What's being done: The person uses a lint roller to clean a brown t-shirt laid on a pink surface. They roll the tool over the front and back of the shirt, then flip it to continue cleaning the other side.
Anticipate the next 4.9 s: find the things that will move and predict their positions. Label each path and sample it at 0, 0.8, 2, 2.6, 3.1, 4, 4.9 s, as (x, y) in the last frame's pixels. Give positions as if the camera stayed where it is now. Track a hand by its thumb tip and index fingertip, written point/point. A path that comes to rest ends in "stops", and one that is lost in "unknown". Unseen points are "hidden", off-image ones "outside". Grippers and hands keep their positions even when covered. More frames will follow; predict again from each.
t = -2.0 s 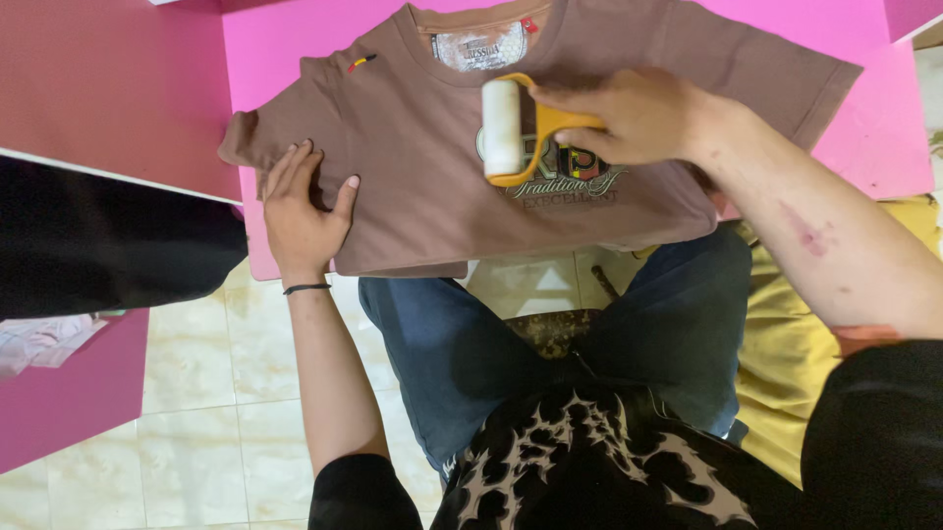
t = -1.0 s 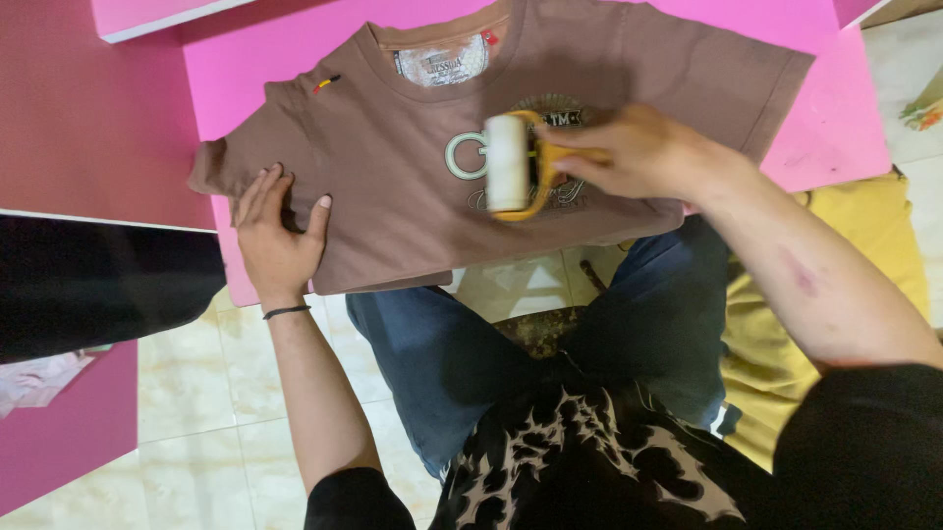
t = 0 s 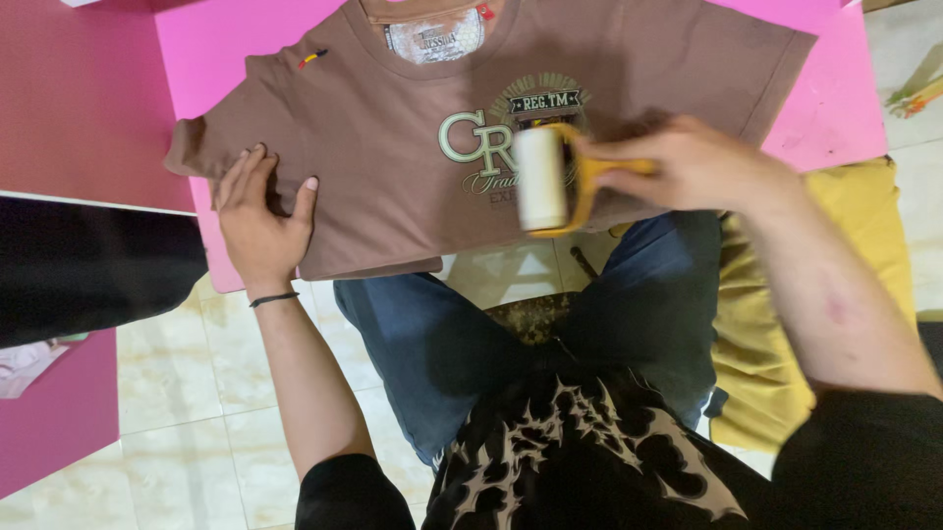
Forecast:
lint roller with yellow handle: (563, 177) (512, 179) (575, 54) (446, 23) (547, 21) (496, 33) (410, 67)
left hand: (312, 183)/(275, 161) (323, 178)/(284, 157) (333, 176)/(295, 159) (330, 173)/(292, 165) (315, 171)/(278, 171) (293, 162)/(270, 172) (219, 196)/(202, 195)
right hand: (604, 187)/(577, 159) (550, 196)/(534, 154) (609, 67)/(613, 31) (485, 25)/outside (590, 23)/outside (543, 25)/outside (438, 58)/(412, 25)

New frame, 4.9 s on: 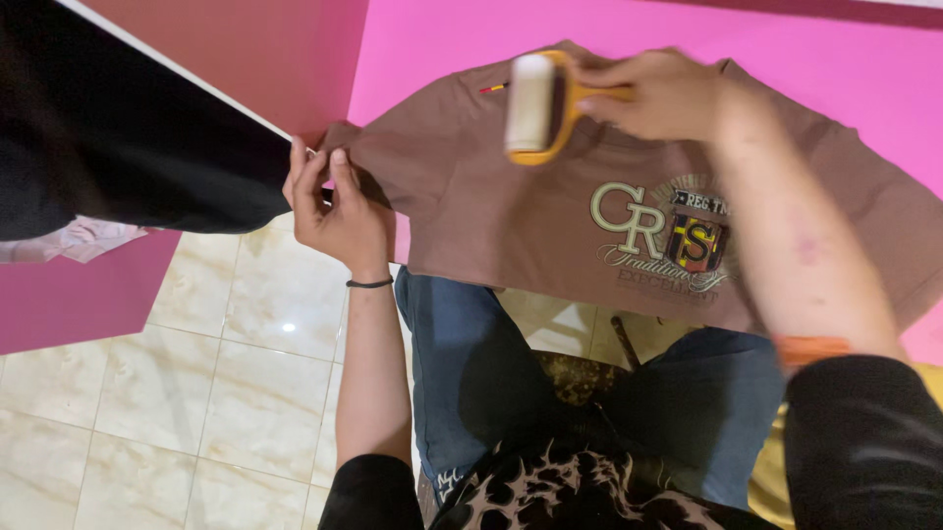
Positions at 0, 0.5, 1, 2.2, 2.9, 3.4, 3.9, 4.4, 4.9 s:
lint roller with yellow handle: (553, 106) (595, 122) (788, 173) (650, 130) (606, 114) (490, 95) (578, 111) (456, 119) (430, 117)
brown printed t-shirt: (607, 209) (604, 211) (722, 239) (704, 236) (665, 218) (607, 210) stops
left hand: (339, 156)/(325, 150) (428, 150)/(389, 120) (502, 189)/(487, 116) (439, 117)/(447, 79) (449, 185)/(414, 156) (444, 204)/(413, 132) (423, 224)/(393, 114) (407, 216)/(353, 115) (409, 221)/(378, 125)
right hand: (583, 108)/(570, 70) (641, 143)/(635, 98) (837, 209)/(849, 169) (685, 147)/(685, 104) (643, 136)/(648, 96) (528, 103)/(517, 61) (629, 112)/(622, 76) (490, 120)/(480, 92) (463, 119)/(452, 90)

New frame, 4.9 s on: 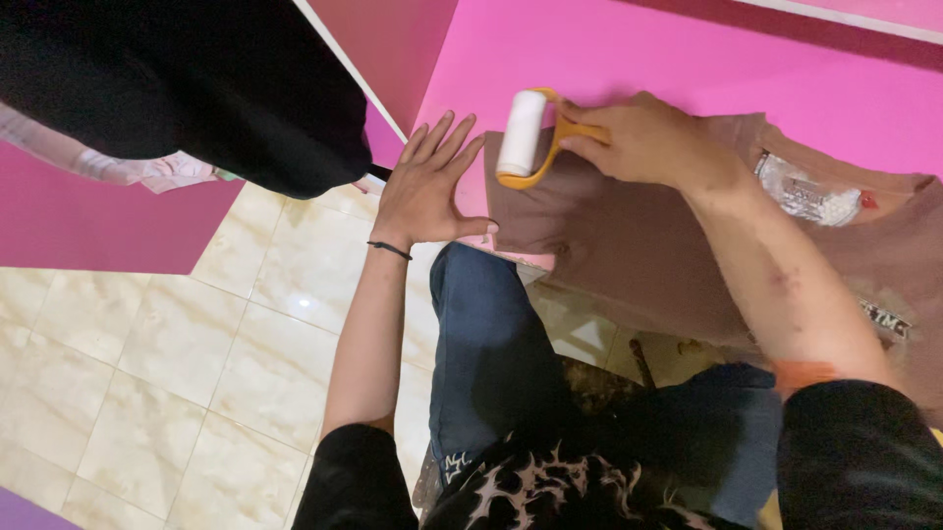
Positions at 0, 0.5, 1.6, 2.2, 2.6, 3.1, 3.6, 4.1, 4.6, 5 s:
lint roller with yellow handle: (539, 137) (651, 171) (569, 186) (627, 220) (538, 218) (647, 262) (716, 291) (620, 219) (773, 339) (703, 211)
left hand: (496, 233)/(485, 136) (491, 229)/(482, 137) (475, 160)/(487, 133) (487, 155)/(490, 119) (479, 151)/(482, 123) (541, 183)/(561, 148) (518, 178)/(527, 135) (520, 174)/(527, 133) (512, 176)/(515, 141) (512, 173)/(511, 139)
right hand: (574, 145)/(565, 114) (688, 188)/(685, 145) (603, 201)/(594, 157) (658, 243)/(643, 191) (564, 234)/(555, 182) (679, 290)/(670, 244) (745, 333)/(743, 283) (643, 248)/(649, 199) (787, 388)/(821, 344) (709, 246)/(747, 200)

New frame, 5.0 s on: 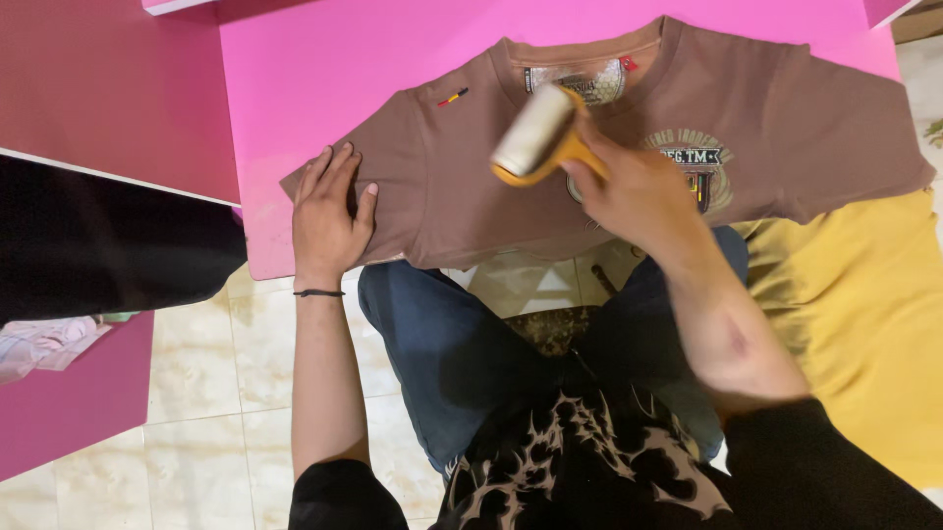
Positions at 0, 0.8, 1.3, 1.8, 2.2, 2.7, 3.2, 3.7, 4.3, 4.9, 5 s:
lint roller with yellow handle: (545, 138) (649, 153) (689, 206) (675, 81) (736, 159) (712, 145) (665, 81) (681, 124) (442, 188) (595, 179) (527, 181)
brown printed t-shirt: (560, 191) (560, 191) (560, 191) (560, 191) (560, 191) (582, 159) (589, 189) (602, 192) stops
left hand: (373, 187)/(357, 157) (462, 219)/(442, 159) (477, 213)/(453, 150) (481, 205)/(457, 145) (476, 233)/(459, 170) (473, 241)/(452, 174) (467, 197)/(446, 137) (448, 248)/(400, 177) (393, 227)/(370, 185) (392, 215)/(364, 178) (384, 209)/(367, 177)
right hand: (566, 166)/(575, 110) (668, 190)/(696, 140) (700, 253)/(742, 205) (691, 121)/(734, 72) (746, 198)/(786, 180) (736, 203)/(783, 172) (697, 113)/(732, 62) (709, 175)/(742, 122) (467, 189)/(462, 174) (627, 184)/(618, 162) (557, 178)/(543, 160)

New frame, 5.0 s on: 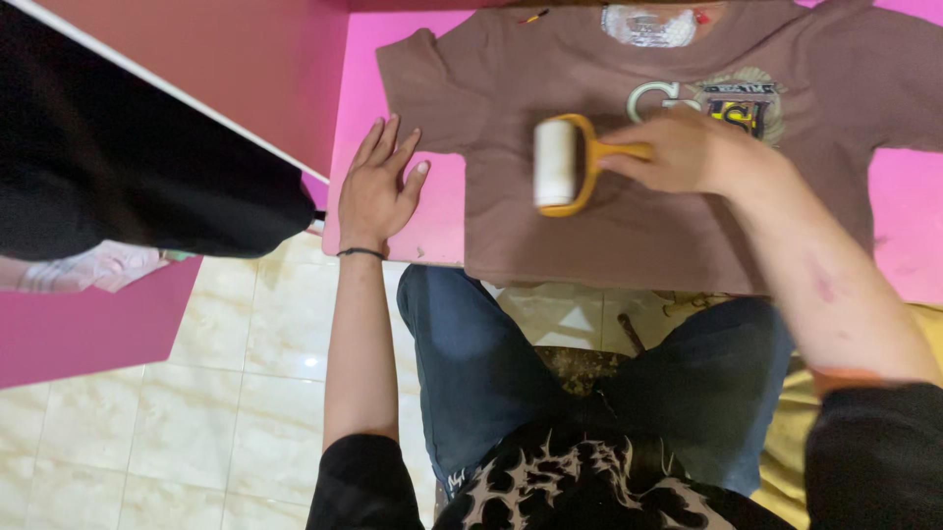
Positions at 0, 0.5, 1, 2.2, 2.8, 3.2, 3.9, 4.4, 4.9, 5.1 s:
lint roller with yellow handle: (573, 162) (662, 157) (480, 206) (686, 171) (551, 225) (635, 231) (617, 253) (607, 166) (629, 164) (607, 98)
left hand: (426, 164)/(418, 132) (422, 163)/(415, 129) (421, 162)/(412, 125) (450, 176)/(411, 122) (444, 173)/(406, 123) (440, 172)/(398, 122) stops
right hand: (605, 162)/(594, 144) (709, 161)/(695, 140) (518, 197)/(501, 181) (725, 175)/(716, 162) (580, 235)/(562, 228) (670, 260)/(660, 242) (627, 288)/(647, 285) (609, 207)/(605, 177) (636, 191)/(659, 194) (616, 124)/(635, 140)

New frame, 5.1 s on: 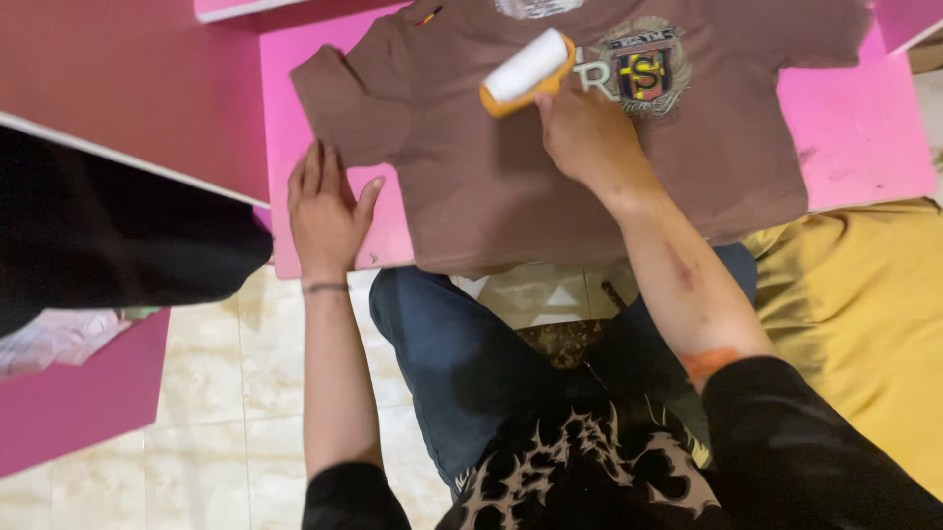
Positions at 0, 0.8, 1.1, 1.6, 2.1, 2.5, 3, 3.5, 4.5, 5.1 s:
lint roller with yellow handle: (530, 77) (569, 78) (630, 172) (639, 79) (713, 228) (682, 53) (743, 195) (737, 111) (796, 185) (645, 145)
left hand: (382, 181)/(333, 146) (410, 183)/(386, 154) (431, 195)/(427, 176) (427, 197)/(411, 179) (414, 198)/(393, 197) (417, 199)/(398, 197) (403, 197)/(384, 190) (404, 200)/(387, 183) (390, 189)/(367, 164) (386, 183)/(378, 159)
right hand: (545, 100)/(567, 111) (582, 104)/(603, 112) (643, 206)/(668, 217) (650, 107)/(676, 119) (719, 269)/(745, 280) (694, 80)/(724, 89) (749, 237)/(779, 242) (754, 149)/(778, 151) (821, 216)/(831, 209) (695, 154)/(694, 131)

